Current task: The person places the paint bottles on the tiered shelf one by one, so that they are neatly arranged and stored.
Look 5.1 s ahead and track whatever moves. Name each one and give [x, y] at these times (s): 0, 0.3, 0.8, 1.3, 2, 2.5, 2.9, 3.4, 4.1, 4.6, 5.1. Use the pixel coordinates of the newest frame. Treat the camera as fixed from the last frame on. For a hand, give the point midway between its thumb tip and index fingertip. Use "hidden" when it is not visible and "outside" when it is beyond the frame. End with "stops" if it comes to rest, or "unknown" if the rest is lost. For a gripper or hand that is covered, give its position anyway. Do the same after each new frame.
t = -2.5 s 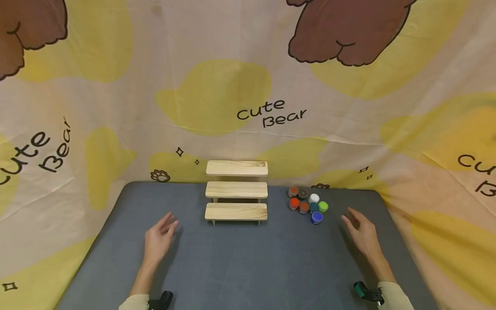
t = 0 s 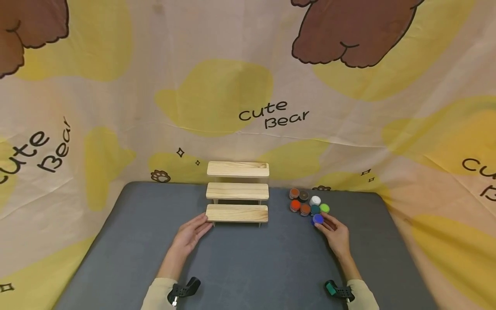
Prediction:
blue paint bottle: [318, 220] [318, 220] [319, 218] [320, 214] [312, 204] [299, 200] [295, 193] [290, 181] [283, 176] [273, 174] [262, 173]
right hand: [316, 219] [315, 219] [317, 218] [319, 212] [309, 202] [298, 198] [293, 191] [288, 180] [280, 174] [271, 172] [260, 171]

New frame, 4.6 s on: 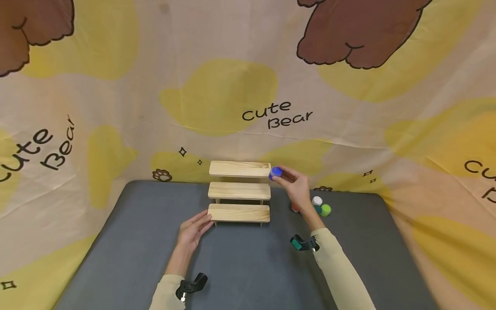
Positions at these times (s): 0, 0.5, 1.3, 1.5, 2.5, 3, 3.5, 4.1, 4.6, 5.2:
blue paint bottle: [276, 174] [265, 173] [239, 169] [230, 168] [217, 164] stops
right hand: [273, 172] [262, 171] [234, 168] [227, 166] [212, 162] [220, 159] [235, 160] [263, 170] [284, 183] [321, 193]

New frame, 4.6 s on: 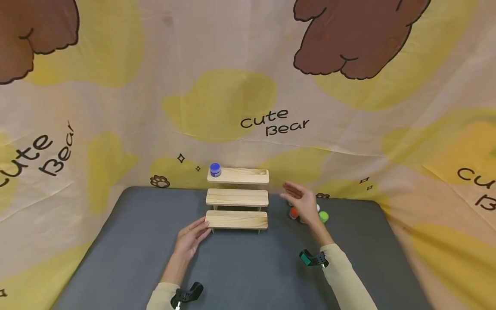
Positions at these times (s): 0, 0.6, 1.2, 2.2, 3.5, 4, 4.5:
lime green paint bottle: [323, 216] [323, 216] [323, 216] [322, 216] [325, 210] [317, 204] [309, 197]
right hand: [282, 189] [318, 199] [329, 212] [321, 217] [324, 209] [317, 202] [309, 196]

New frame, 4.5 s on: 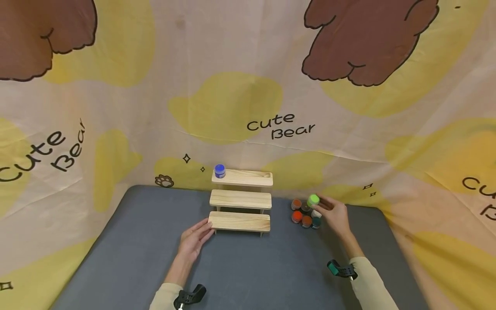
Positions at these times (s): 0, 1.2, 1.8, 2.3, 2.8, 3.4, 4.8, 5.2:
lime green paint bottle: [313, 201] [288, 192] [274, 184] [266, 179] [253, 176] [246, 172] stops
right hand: [312, 200] [287, 192] [272, 183] [263, 179] [250, 175] [243, 171] [284, 178] [299, 192]

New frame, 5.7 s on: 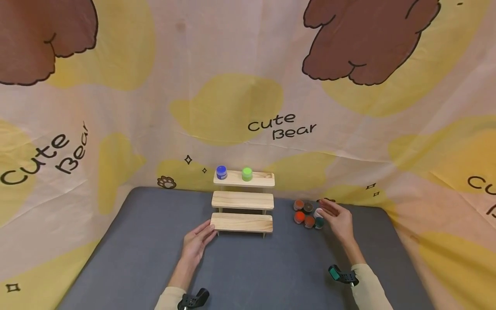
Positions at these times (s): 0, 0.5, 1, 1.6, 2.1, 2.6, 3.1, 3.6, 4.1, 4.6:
dark teal paint bottle: [319, 223] [319, 223] [319, 223] [318, 222] [319, 223] [322, 216] [319, 208] [312, 202] [303, 193] [293, 187]
right hand: [317, 205] [323, 219] [320, 224] [315, 223] [317, 223] [320, 216] [318, 208] [311, 201] [301, 193] [291, 185]

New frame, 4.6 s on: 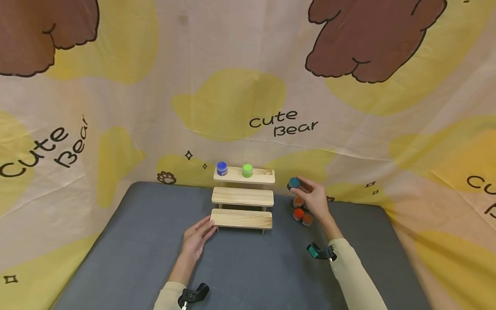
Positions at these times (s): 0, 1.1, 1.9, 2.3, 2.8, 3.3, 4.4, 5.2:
dark teal paint bottle: [294, 184] [273, 172] [268, 171] stops
right hand: [291, 183] [271, 170] [266, 170] [266, 171] [278, 172] [296, 183] [308, 214] [306, 219]

